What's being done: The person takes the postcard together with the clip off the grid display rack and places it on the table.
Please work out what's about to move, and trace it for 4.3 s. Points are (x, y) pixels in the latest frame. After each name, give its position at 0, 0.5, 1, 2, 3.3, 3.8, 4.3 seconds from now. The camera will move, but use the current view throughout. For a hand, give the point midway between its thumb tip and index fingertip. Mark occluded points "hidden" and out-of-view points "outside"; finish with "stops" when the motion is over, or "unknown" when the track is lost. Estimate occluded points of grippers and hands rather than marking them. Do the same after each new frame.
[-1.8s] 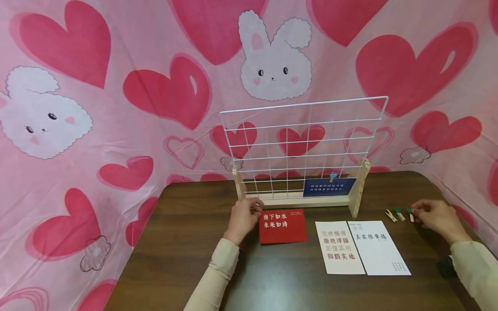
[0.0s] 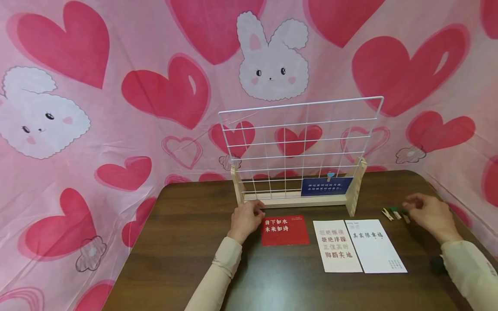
left hand: (264, 212) (274, 204) (285, 199) (305, 192) (308, 193) (307, 191) (306, 187)
right hand: (412, 204) (391, 193) (363, 192) (331, 176) stops

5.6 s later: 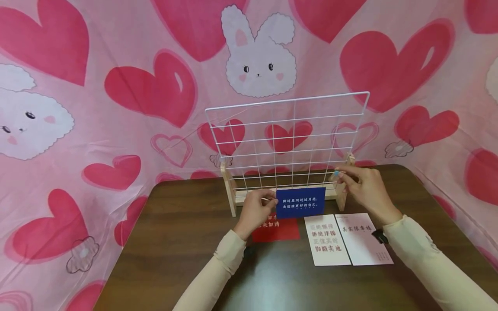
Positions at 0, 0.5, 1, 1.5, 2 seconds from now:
blue postcard: (300, 202) (285, 218) (277, 236) (280, 252) hidden
wooden clip with light blue decoration: (335, 175) (345, 180) (361, 183) (375, 190) hidden
left hand: (278, 200) (262, 216) (253, 233) (254, 243) unknown
right hand: (339, 172) (351, 176) (364, 181) (379, 187) unknown

